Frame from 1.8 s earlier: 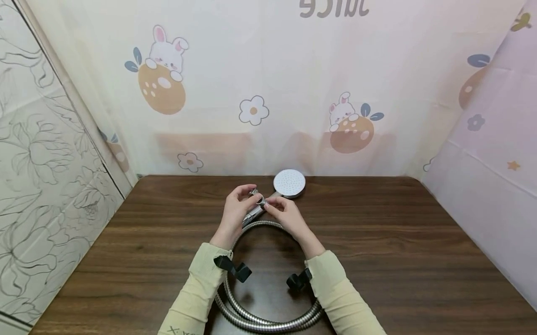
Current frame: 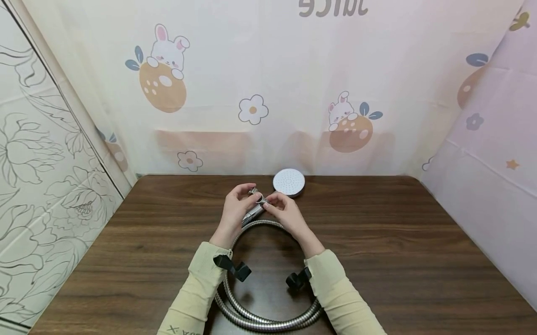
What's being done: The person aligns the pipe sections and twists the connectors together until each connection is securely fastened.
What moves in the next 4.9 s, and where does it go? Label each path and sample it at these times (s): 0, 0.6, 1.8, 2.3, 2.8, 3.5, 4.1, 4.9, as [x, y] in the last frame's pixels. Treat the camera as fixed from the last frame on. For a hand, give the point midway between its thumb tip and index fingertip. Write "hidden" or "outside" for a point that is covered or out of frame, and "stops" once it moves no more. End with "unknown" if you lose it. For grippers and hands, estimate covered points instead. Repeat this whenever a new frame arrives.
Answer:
chrome valve and connector fitting: [259, 197] [259, 197] [260, 197] [260, 197] [258, 200] [258, 206] [258, 215] [258, 220]
left hand: [266, 190] [266, 190] [267, 190] [266, 190] [264, 195] [263, 204] [260, 214] [260, 219]
right hand: [272, 204] [272, 203] [271, 204] [271, 206] [271, 208] [274, 211] [275, 217] [276, 223]

